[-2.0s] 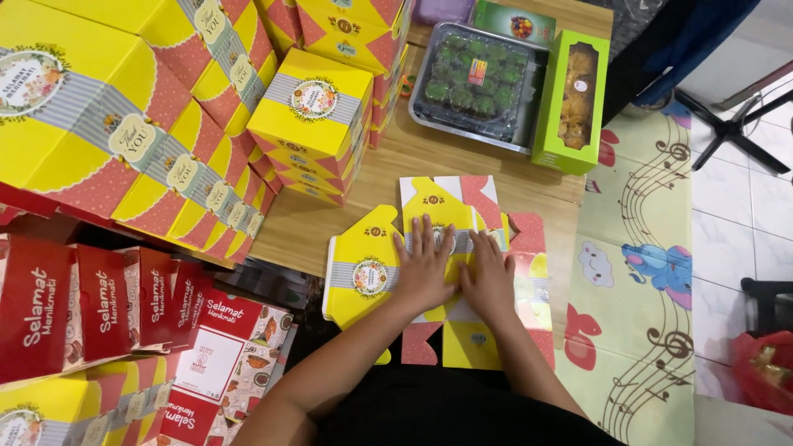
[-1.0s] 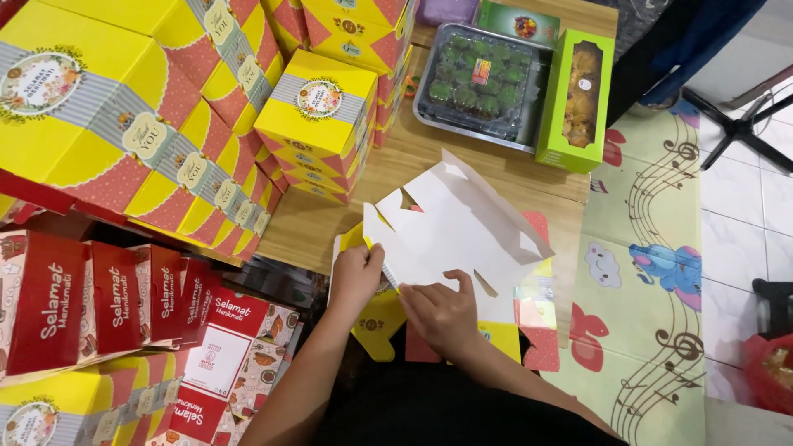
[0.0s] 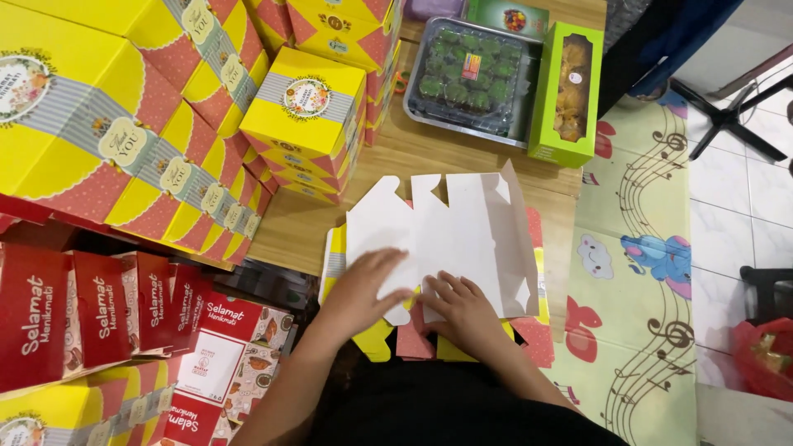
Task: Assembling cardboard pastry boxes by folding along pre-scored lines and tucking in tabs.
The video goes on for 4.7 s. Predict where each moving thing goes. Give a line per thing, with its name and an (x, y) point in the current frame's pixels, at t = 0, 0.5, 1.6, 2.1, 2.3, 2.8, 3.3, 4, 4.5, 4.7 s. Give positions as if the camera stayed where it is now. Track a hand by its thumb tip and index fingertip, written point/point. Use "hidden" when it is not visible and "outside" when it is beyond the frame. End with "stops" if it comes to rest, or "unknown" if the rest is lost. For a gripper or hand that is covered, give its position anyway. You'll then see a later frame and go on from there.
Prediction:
left hand: (409, 293)/(408, 256) (396, 321)/(406, 287) (388, 250)/(398, 218) (424, 203)/(395, 169) (406, 197)/(387, 173) (415, 226)/(405, 203) (422, 239)/(406, 199) (424, 250)/(421, 210) (434, 246)/(421, 212) (433, 246)/(422, 212)
right hand: (427, 329)/(418, 297) (452, 266)/(451, 265) (418, 260)/(425, 228) (418, 260)/(426, 229) (418, 260)/(425, 229) (418, 260)/(425, 229) (437, 208)/(438, 181) (431, 227)/(432, 206) (462, 193)/(479, 174) (477, 180)/(489, 164)

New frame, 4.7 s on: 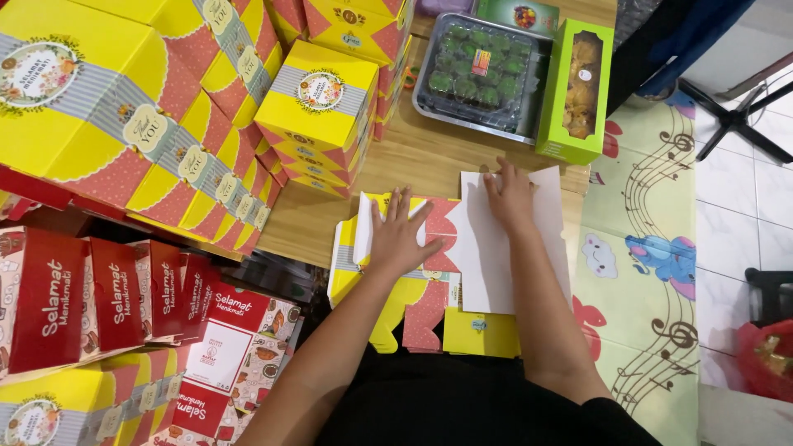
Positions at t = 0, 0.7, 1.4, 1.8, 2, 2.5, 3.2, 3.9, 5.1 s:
left hand: (442, 240)/(432, 206) (440, 240)/(430, 206) (448, 238)/(444, 203) (450, 236)/(448, 201) (450, 236)/(448, 201) (450, 236)/(450, 202) (449, 236)/(448, 202) (448, 224)/(444, 191) (441, 219)/(435, 192)
right hand: (486, 176)/(499, 160) (499, 200)/(502, 206) (453, 234)/(458, 209) (480, 231)/(493, 206) (475, 245)/(492, 215) (487, 313)/(489, 274) (471, 239)/(484, 209) (521, 199)/(560, 171) (538, 212)/(535, 189)

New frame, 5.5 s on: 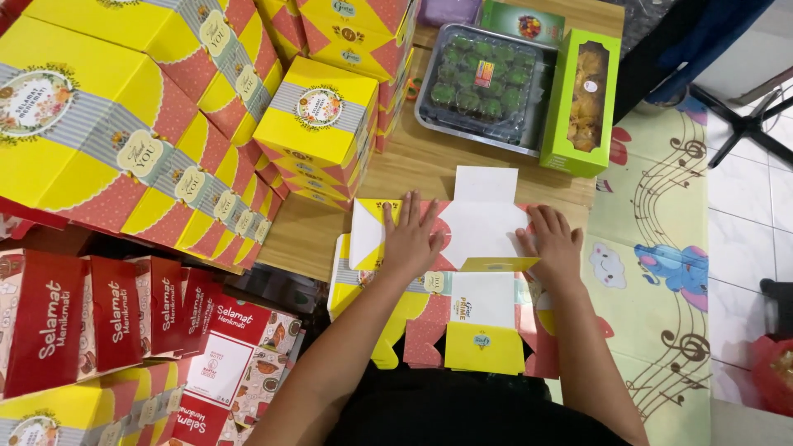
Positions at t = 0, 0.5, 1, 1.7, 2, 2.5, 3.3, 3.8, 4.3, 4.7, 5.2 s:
yellow and pink cardboard pastry box: (458, 235) (458, 236) (460, 235) (455, 234) (454, 236) (461, 235) (455, 227) (455, 227) (453, 228) (451, 227) (440, 224)
left hand: (441, 230)/(436, 202) (441, 230)/(436, 204) (440, 229)/(436, 203) (440, 231)/(435, 203) (443, 232)/(439, 207) (498, 323)/(508, 282) (480, 263)/(483, 253) (485, 271)/(488, 256) (446, 261)/(452, 228) (433, 274)/(443, 270) (446, 269)/(457, 267)
right hand: (519, 228)/(528, 208) (521, 284)/(534, 245) (552, 258)/(563, 238) (524, 233)/(533, 206) (514, 252)/(511, 219) (558, 265)/(560, 257) (521, 257)/(523, 256) (518, 266)/(519, 269) (496, 268)/(497, 266) (491, 260)/(494, 264) (472, 267)/(471, 273)

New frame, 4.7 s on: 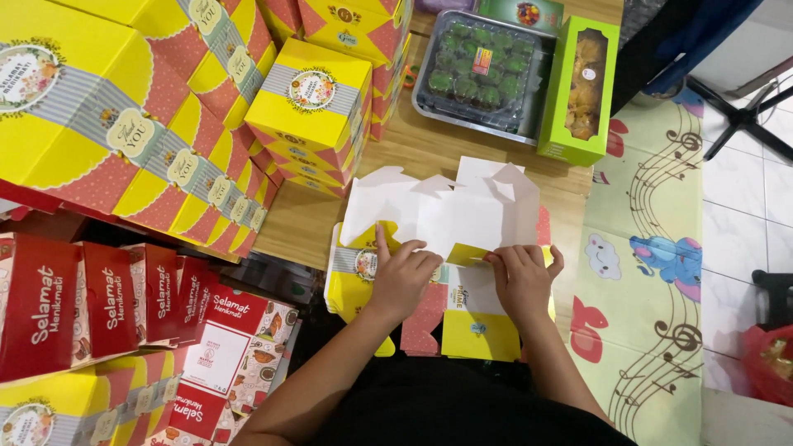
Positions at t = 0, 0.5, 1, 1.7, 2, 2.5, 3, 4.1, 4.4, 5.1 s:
yellow and pink cardboard pastry box: (449, 218) (438, 215) (440, 213) (463, 203) (480, 197) (480, 203) (483, 199) (472, 193) (471, 191) (470, 184)
left hand: (430, 265)/(440, 261) (444, 260)/(455, 258) (461, 270)/(465, 263) (416, 244)/(447, 235) (467, 283)/(469, 258) (406, 248)/(412, 247) (424, 248)/(429, 247) (398, 253)/(411, 255) (398, 253)/(406, 253) (419, 233)/(416, 232)
right hand: (488, 252)/(492, 256) (469, 258)/(468, 265) (477, 277)/(479, 253) (515, 258)/(512, 255) (474, 270)/(469, 266) (480, 261)/(474, 240) (469, 253)/(469, 246) (459, 240)/(465, 226) (461, 233)/(470, 223) (453, 234)/(456, 221)

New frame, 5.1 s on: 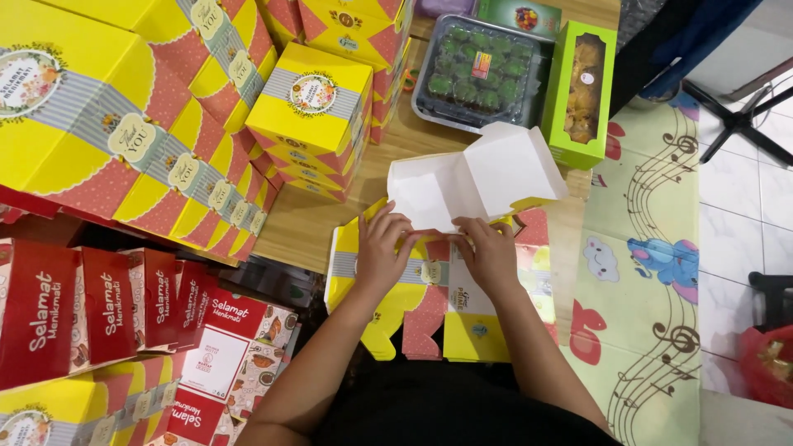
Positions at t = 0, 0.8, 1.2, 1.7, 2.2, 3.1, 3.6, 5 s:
yellow and pink cardboard pastry box: (468, 186) (472, 184) (472, 183) (473, 190) (474, 190) (474, 191) (474, 190) (452, 203)
left hand: (418, 235)/(415, 234) (435, 224)/(433, 224) (433, 221)/(427, 223) (434, 229)/(433, 228) (429, 229)/(429, 223) (439, 232)/(445, 213) (429, 233)/(444, 219) (416, 246)/(391, 209)
right hand: (451, 236)/(454, 223) (480, 222)/(484, 220) (489, 223)/(490, 225) (448, 226)/(449, 228) (455, 224)/(461, 225) (453, 231)/(445, 216) (466, 227)/(461, 222) (481, 236)/(496, 212)

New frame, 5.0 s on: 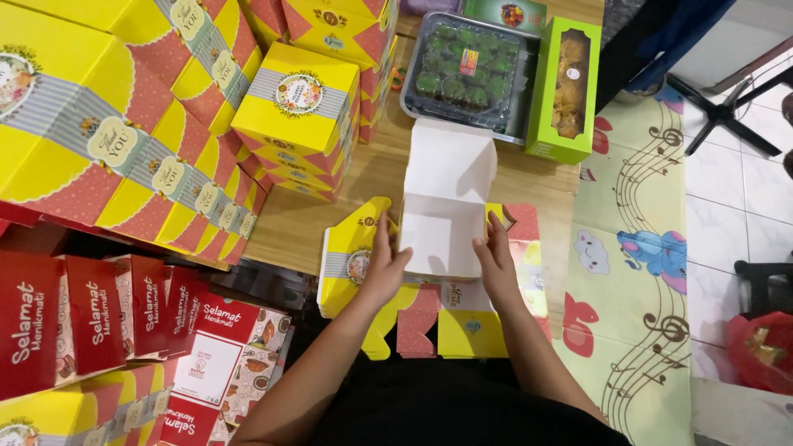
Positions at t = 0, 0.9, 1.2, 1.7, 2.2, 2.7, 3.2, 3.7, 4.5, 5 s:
yellow and pink cardboard pastry box: (446, 202) (443, 204) (443, 204) (441, 203) (451, 187) (446, 240) (449, 238) (451, 239) (444, 210) (445, 210)
left hand: (411, 245)/(386, 209) (412, 214)/(392, 182) (406, 216)/(394, 181) (406, 222)/(394, 184) (433, 198)/(390, 143) (389, 244)/(405, 212) (413, 243)/(404, 202) (412, 254)/(412, 208) (389, 226)/(406, 183) (413, 254)/(406, 204)
right hand: (476, 234)/(490, 210) (466, 230)/(483, 199) (475, 231)/(486, 203) (468, 234)/(479, 195) (471, 200)/(505, 149) (511, 239)/(496, 214) (484, 245)/(489, 209) (476, 251)/(482, 213) (481, 225)/(477, 189) (477, 248)/(483, 209)

